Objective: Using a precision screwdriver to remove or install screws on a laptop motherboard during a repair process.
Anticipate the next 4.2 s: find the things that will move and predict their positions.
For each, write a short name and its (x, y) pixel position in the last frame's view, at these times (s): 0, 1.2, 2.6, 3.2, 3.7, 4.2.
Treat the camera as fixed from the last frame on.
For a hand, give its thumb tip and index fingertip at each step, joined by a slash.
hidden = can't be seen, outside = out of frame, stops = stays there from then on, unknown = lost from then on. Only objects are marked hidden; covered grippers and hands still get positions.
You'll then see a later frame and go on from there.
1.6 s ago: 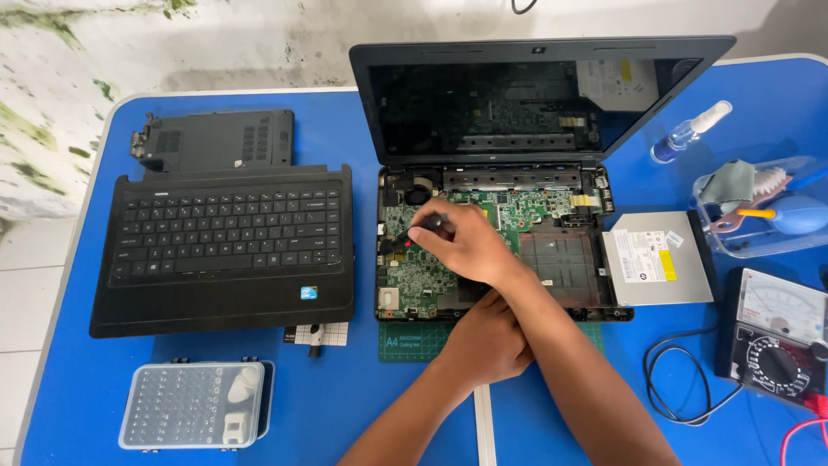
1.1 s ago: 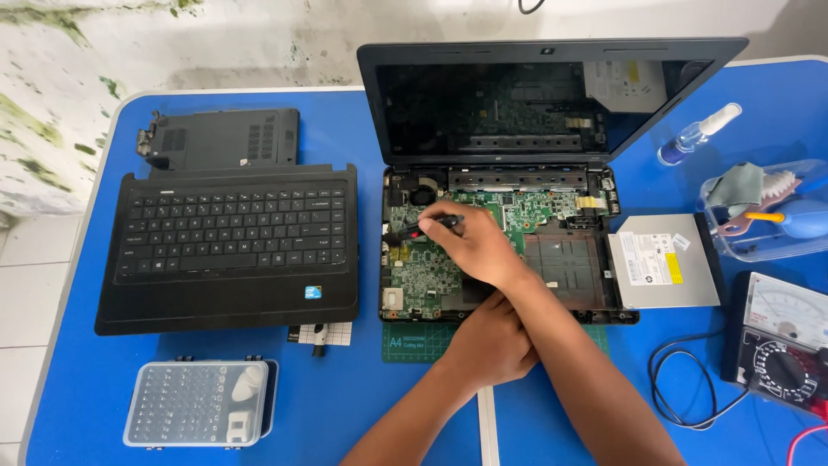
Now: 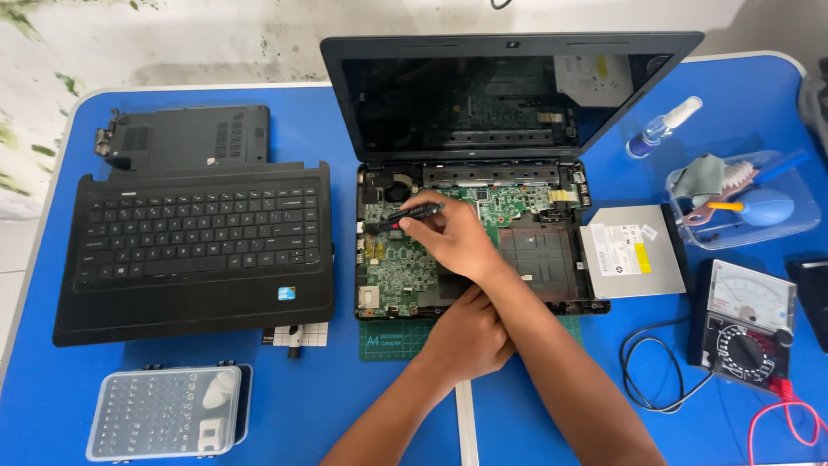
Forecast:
small black cleaning brush: (401, 217) (405, 217) (411, 222) (410, 220) (411, 250) (402, 243)
right hand: (405, 224)/(400, 212) (410, 221)/(402, 208) (409, 225)/(410, 221) (410, 223)/(406, 212) (402, 239)/(410, 248) (405, 243)/(399, 246)

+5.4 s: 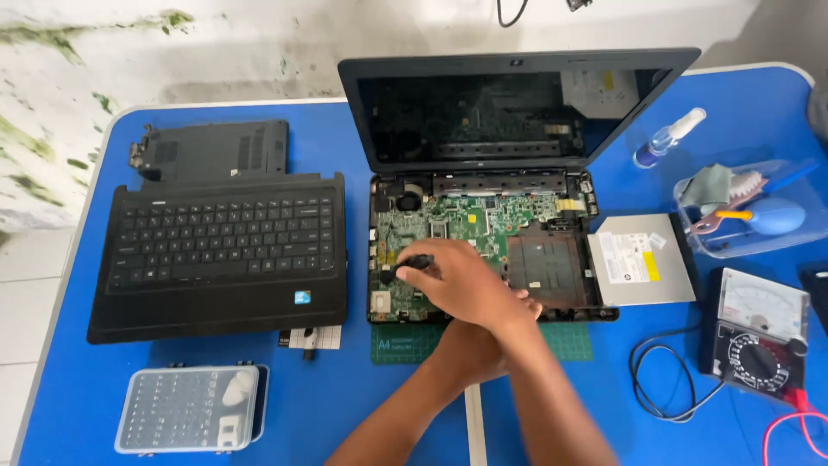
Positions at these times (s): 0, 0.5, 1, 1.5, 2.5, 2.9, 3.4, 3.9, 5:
small black cleaning brush: (408, 265) (413, 268) (411, 269) (422, 257) (429, 255) (461, 235) (461, 246) (466, 274) (471, 261)
left hand: (520, 327)/(504, 338) (528, 333)/(534, 310) (527, 322)/(530, 303) (461, 284)/(463, 275) (524, 326)/(519, 322) (534, 326)/(531, 314) (531, 328)/(516, 330) (532, 322)/(509, 330) (534, 324)/(520, 323)
right hand: (403, 269)/(394, 256) (409, 273)/(401, 256) (405, 273)/(405, 259) (417, 259)/(420, 244) (426, 262)/(421, 238) (462, 239)/(450, 225) (463, 255)/(453, 242) (464, 268)/(461, 269) (474, 249)/(468, 258)

